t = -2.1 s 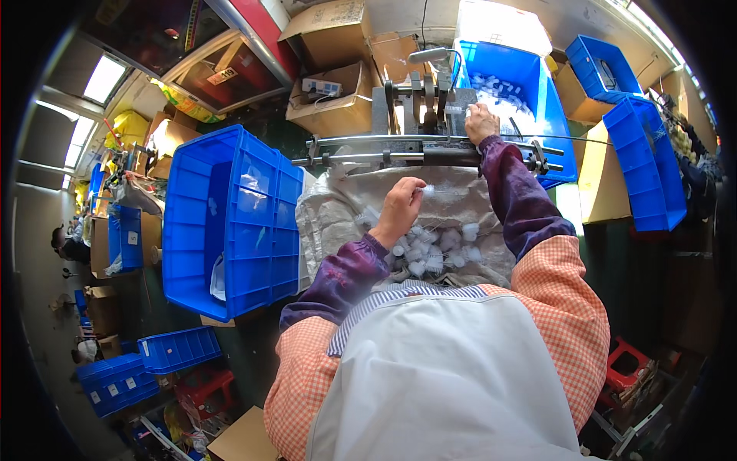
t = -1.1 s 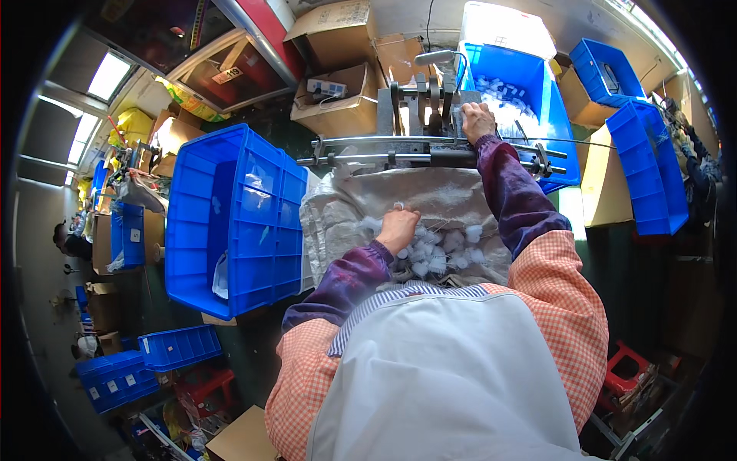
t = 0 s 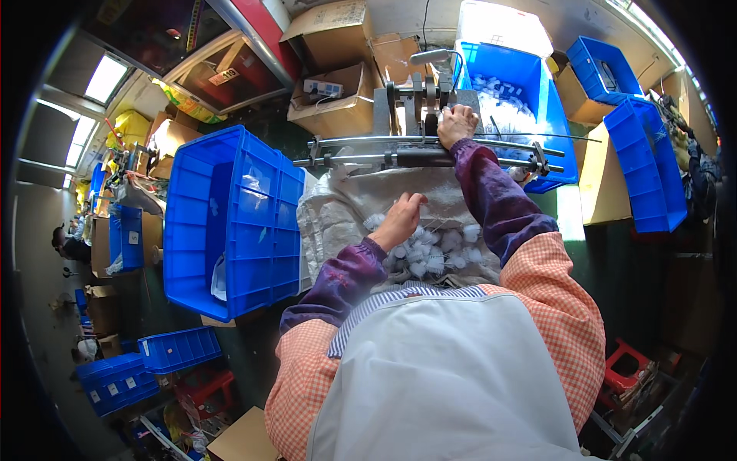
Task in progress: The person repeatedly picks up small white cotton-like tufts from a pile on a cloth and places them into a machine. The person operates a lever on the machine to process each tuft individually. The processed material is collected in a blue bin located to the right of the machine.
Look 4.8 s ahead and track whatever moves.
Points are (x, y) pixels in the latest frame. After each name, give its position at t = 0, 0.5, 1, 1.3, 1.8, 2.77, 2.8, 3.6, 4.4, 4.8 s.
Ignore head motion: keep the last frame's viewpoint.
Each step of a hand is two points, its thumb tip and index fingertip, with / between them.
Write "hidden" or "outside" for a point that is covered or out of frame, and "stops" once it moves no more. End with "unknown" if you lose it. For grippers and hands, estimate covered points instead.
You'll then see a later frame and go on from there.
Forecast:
small white fiber tuft: (414, 211) (423, 205) (458, 166) (459, 121) (452, 111) (455, 111) (456, 111) hidden (481, 107) hidden
small white fiber tuft: hidden hidden hidden (400, 209) (395, 209) (395, 208) (395, 208) (381, 198) (420, 204) (437, 173)
left hand: (415, 208)/(423, 201) (418, 204)/(422, 193) (433, 186)/(433, 178) (404, 197)/(393, 188) (392, 211)/(386, 203) (387, 212)/(384, 201) (386, 212)/(383, 201) (376, 192)/(376, 187) (414, 201)/(413, 195) (424, 177)/(422, 172)
right hand: (442, 121)/(446, 113) (473, 119)/(473, 113) (459, 160)/(453, 147) (461, 125)/(461, 121) (455, 112)/(457, 108) (461, 114)/(463, 108) (464, 115)/(466, 109) (457, 121)/(461, 115) (488, 106)/(491, 103) (443, 172)/(433, 164)

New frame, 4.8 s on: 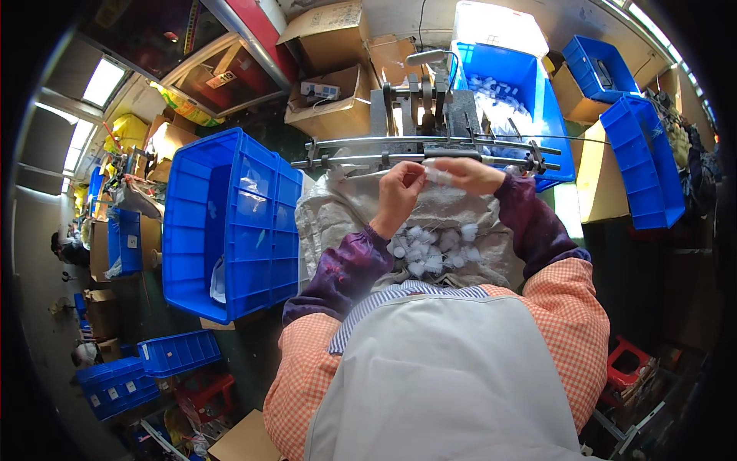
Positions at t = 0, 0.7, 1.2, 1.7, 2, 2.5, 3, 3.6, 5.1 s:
small white fiber tuft: (435, 173) (451, 112) (449, 112) (452, 112) hidden hidden hidden hidden hidden
small white fiber tuft: hidden (401, 210) (400, 208) (399, 206) (404, 202) (413, 190) (437, 173) (452, 111) hidden
left hand: (422, 177)/(420, 172) (399, 215)/(393, 206) (397, 211)/(392, 203) (395, 207)/(397, 196) (404, 201)/(405, 191) (408, 194)/(405, 184) (431, 180)/(426, 165) (407, 219)/(404, 207) (418, 186)/(413, 180)
right hand: (440, 172)/(430, 164) (452, 113)/(454, 110) (448, 112)/(451, 110) (461, 121)/(467, 115) (440, 120)/(443, 113) (469, 118)/(469, 113) (458, 166)/(442, 153) (455, 114)/(455, 110) (470, 115)/(471, 110)

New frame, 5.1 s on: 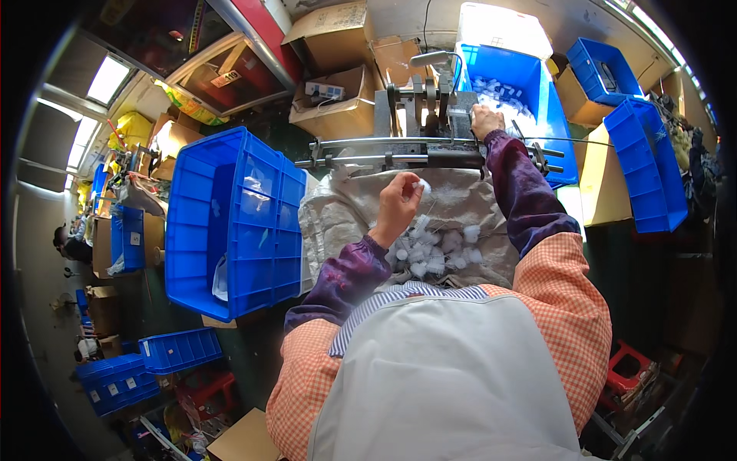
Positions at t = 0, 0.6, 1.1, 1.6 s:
small white fiber tuft: (423, 186) (450, 133) (456, 114) (454, 113)
left hand: (421, 187)/(417, 181) (436, 193)/(424, 180) (419, 225)/(417, 214) (419, 225)/(417, 213)
right hand: (475, 116)/(476, 112) (457, 137)/(454, 133) (459, 116)/(460, 113) (456, 113)/(458, 109)

